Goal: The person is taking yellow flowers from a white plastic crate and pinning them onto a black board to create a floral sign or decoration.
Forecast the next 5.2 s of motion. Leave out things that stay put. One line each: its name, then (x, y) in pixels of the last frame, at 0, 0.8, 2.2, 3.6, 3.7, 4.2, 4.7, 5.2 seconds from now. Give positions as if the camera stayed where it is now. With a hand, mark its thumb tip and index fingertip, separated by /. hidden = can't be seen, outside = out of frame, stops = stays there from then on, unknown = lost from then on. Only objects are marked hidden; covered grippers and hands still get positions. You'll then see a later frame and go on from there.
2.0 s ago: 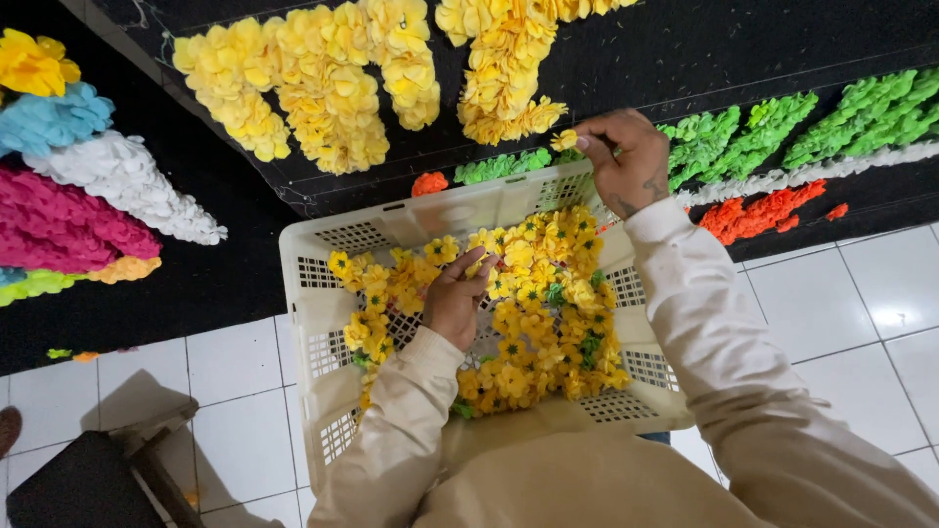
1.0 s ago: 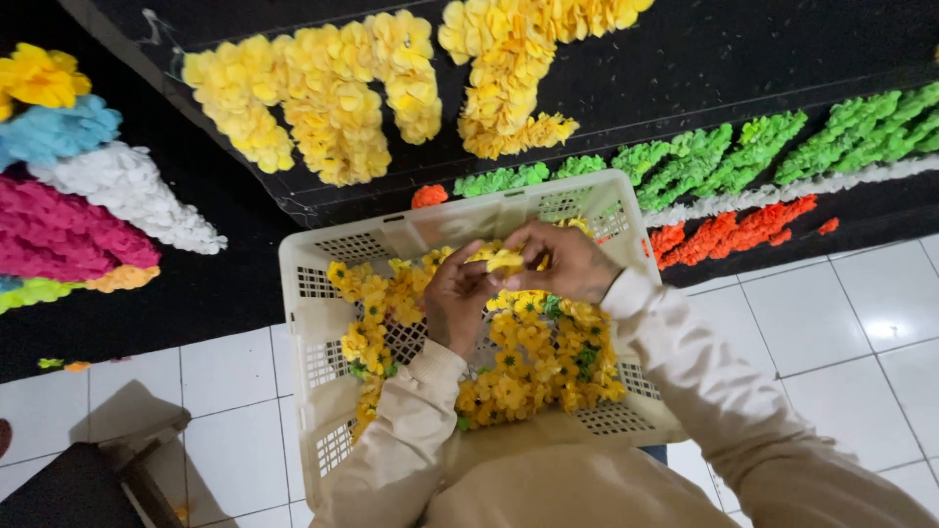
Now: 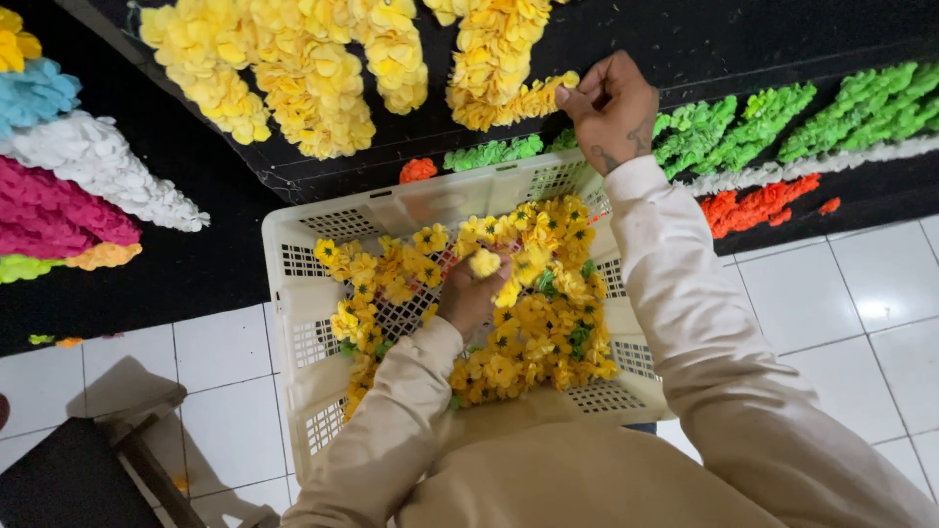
yellow artificial flower: (483, 264) (539, 226) (584, 97) hidden hidden hidden hidden hidden
yellow artificial flower: (506, 295) (482, 295) (502, 269) (599, 88) (599, 88) hidden hidden hidden
yellow artificial flower: hidden hidden hidden hidden hidden (544, 135) (548, 54) hidden
left hand: (508, 268)/(509, 257) (488, 265)/(483, 258) (488, 263)/(482, 258) (484, 260)/(487, 247) (481, 261)/(484, 247) (470, 245)/(474, 231) (467, 236)/(466, 240) (495, 273)/(493, 252)
right hand: (558, 83)/(585, 92) (548, 228)/(534, 207) (501, 255)/(492, 245) (592, 102)/(622, 107) (561, 182)/(557, 189) (545, 132)/(538, 113) (541, 57)/(558, 61) (498, 266)/(485, 262)

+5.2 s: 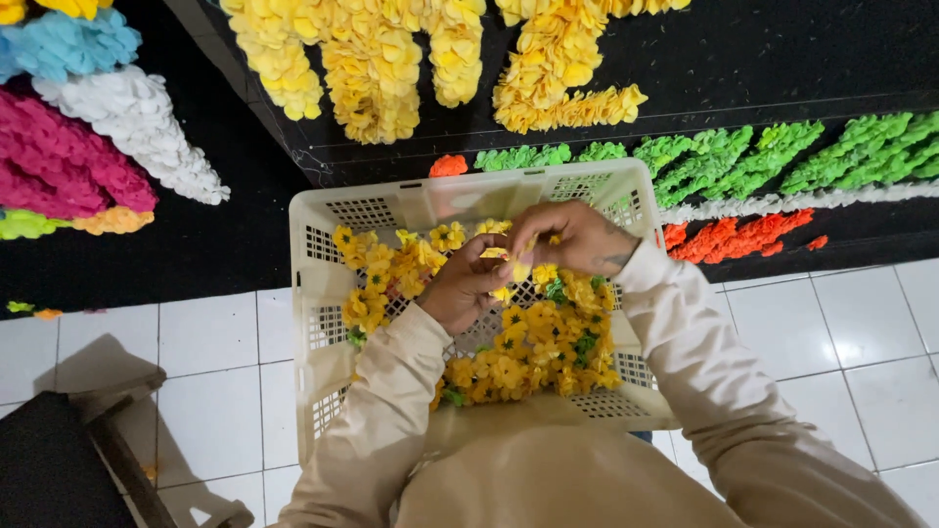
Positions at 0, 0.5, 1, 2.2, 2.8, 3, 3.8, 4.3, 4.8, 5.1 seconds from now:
yellow artificial flower: (516, 268) (603, 84) (593, 43) hidden hidden hidden hidden hidden hidden hidden
yellow artificial flower: hidden hidden hidden (601, 92) (609, 58) (609, 58) (609, 58) hidden hidden hidden
yellow artificial flower: hidden hidden hidden hidden hidden (534, 266) (632, 75) (621, 51) stops
left hand: (514, 268)/(511, 249) (498, 247)/(501, 232) (494, 237)/(499, 241) (533, 346)/(547, 330) (521, 316)/(527, 317) (516, 272)/(510, 266) (426, 261)/(428, 268) (429, 260)/(444, 262) (488, 250)/(485, 245) (486, 246)/(487, 222)
right hand: (519, 261)/(508, 255) (616, 80)/(607, 66) (588, 43)/(611, 51) (607, 85)/(611, 82) (556, 181)/(563, 179) (516, 282)/(513, 267) (632, 79)/(642, 62) (617, 51)/(646, 59) (510, 245)/(512, 237) (510, 255)/(501, 245)

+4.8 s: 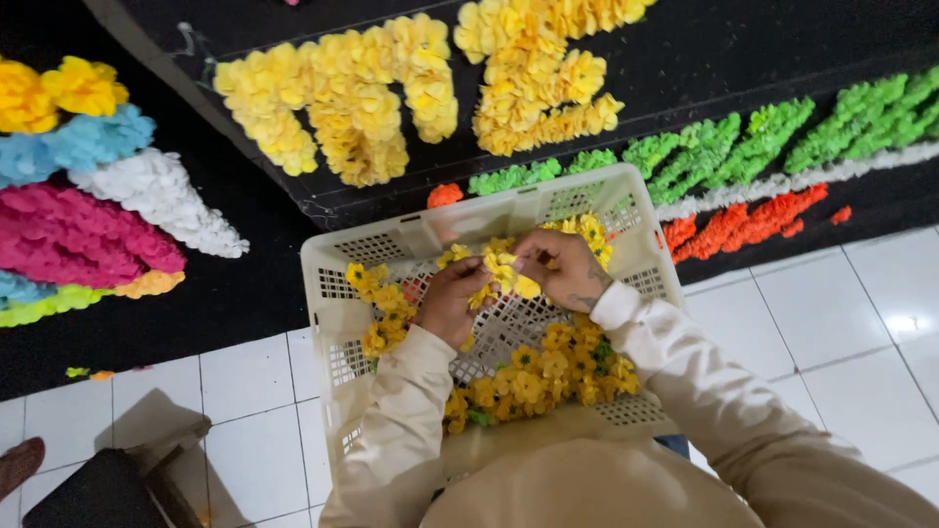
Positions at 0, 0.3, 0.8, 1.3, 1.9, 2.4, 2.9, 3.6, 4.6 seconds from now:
yellow artificial flower: (499, 268) (498, 277) (491, 291) (500, 280) (541, 215) (601, 102) (593, 75) (590, 83) hidden
yellow artificial flower: hidden hidden hidden hidden hidden hidden (475, 324) (589, 147) (593, 65)
left hand: (491, 268)/(489, 263) (489, 264)/(488, 241) (486, 266)/(491, 248) (488, 259)/(487, 249) (486, 307)/(470, 273) (474, 353)/(482, 358) (482, 309)/(483, 315) (498, 296)/(475, 271) (536, 421)/(531, 391)
right hand: (510, 261)/(511, 253) (512, 270)/(502, 261) (501, 285)/(494, 281) (497, 279)/(499, 265) (552, 205)/(546, 184) (614, 93)/(612, 86) (594, 76)/(611, 79) (592, 148)/(593, 136) (584, 66)/(612, 80)

